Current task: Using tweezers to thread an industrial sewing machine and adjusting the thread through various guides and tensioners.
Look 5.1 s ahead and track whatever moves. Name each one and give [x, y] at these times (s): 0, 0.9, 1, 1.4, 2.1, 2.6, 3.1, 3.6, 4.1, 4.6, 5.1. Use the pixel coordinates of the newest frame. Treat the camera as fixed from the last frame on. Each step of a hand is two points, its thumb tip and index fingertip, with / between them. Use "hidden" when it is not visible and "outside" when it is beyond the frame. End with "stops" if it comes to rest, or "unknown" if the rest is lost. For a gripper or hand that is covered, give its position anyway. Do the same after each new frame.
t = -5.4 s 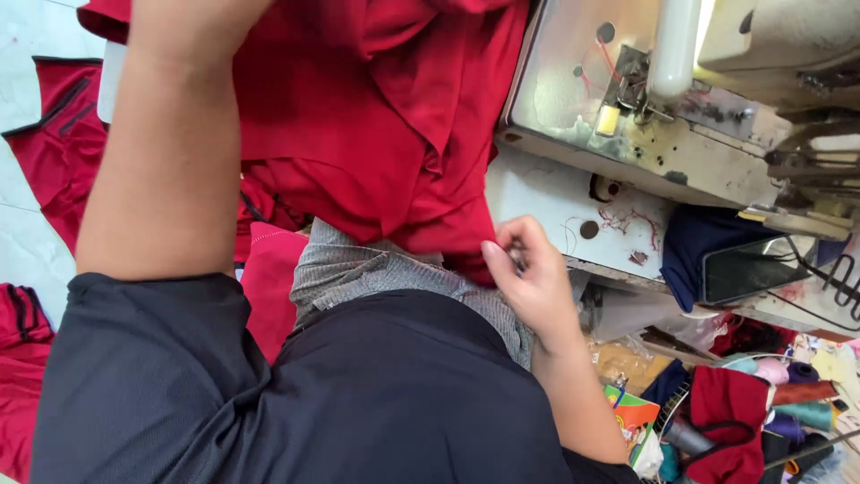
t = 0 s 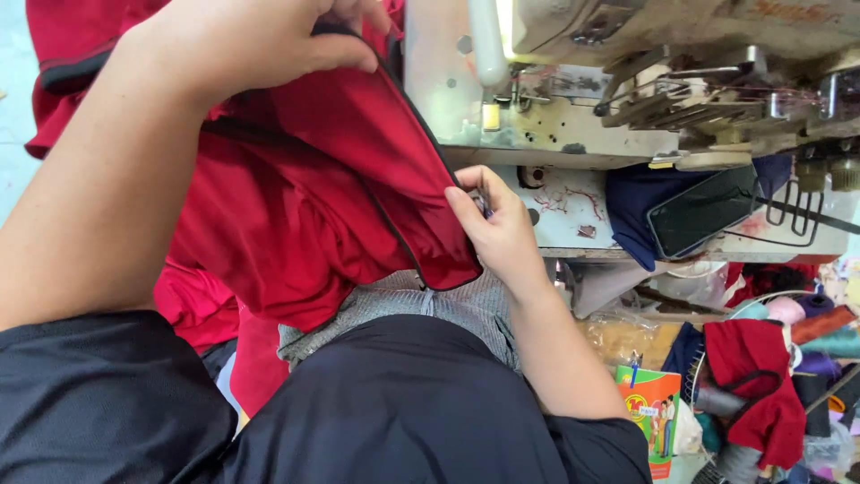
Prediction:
red garment with black trim: [316, 188] [368, 154] [368, 145] [372, 143] [329, 91] [320, 97] [302, 92] [311, 110] [313, 63] [312, 92] [300, 81]
small metal thread snips: [480, 203] [521, 233] [541, 242] [520, 212] [516, 246] [512, 233] [519, 209] [502, 276] [517, 198] [523, 240] [527, 209]
left hand: [370, 63]/[385, 55] [458, 43]/[437, 25] [447, 47]/[427, 35] [478, 3]/outside [469, 92]/[475, 62] [462, 98]/[482, 66] [462, 4]/outside [477, 122]/[487, 77] [466, 11]/[439, 22] [485, 133]/[492, 77] [476, 58]/[481, 7]
right hand: [453, 189]/[453, 196] [504, 216]/[502, 231] [516, 231]/[521, 242] [505, 199]/[505, 207] [485, 237]/[488, 232] [484, 221]/[511, 246] [485, 203]/[518, 227] [468, 272]/[496, 286] [482, 193]/[511, 213] [489, 230]/[503, 247] [493, 199]/[500, 192]

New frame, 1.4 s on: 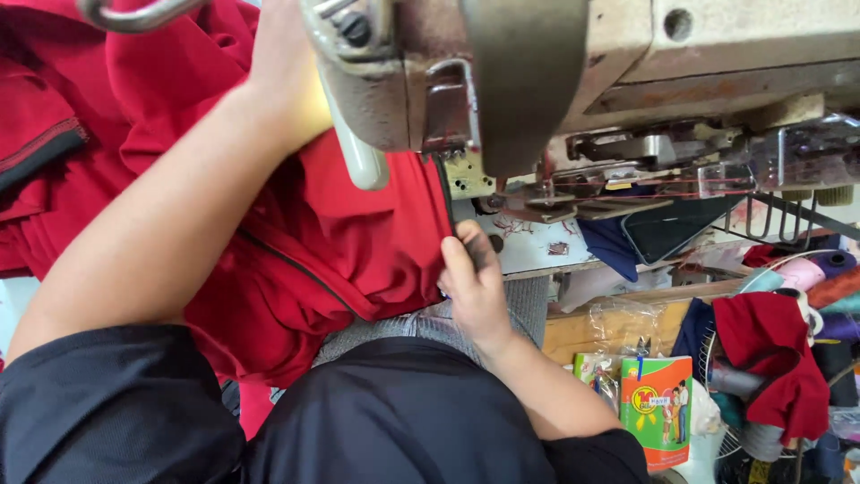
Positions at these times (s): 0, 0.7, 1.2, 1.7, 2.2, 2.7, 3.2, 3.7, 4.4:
red garment with black trim: [289, 222] [216, 192] [209, 197] [184, 201] [208, 207] [194, 160] [199, 195] [182, 187] [169, 225]
small metal thread snips: [472, 255] [472, 294] [465, 281] [467, 257] [465, 321] [467, 240] [479, 286] [475, 257] [474, 241]
left hand: [376, 42]/[349, 42] [367, 170]/[364, 139] [366, 169]/[380, 132] [334, 73]/[330, 54] [389, 192]/[389, 143] [351, 70]/[325, 86] [400, 204]/[392, 144] [373, 122]/[367, 62] [340, 126]/[288, 58]
right hand: [454, 244]/[455, 252] [437, 290]/[442, 281] [433, 273]/[467, 294] [430, 254]/[469, 277] [429, 323]/[461, 333] [428, 241]/[462, 257] [442, 281]/[458, 296] [436, 253]/[444, 241] [434, 228]/[435, 201]

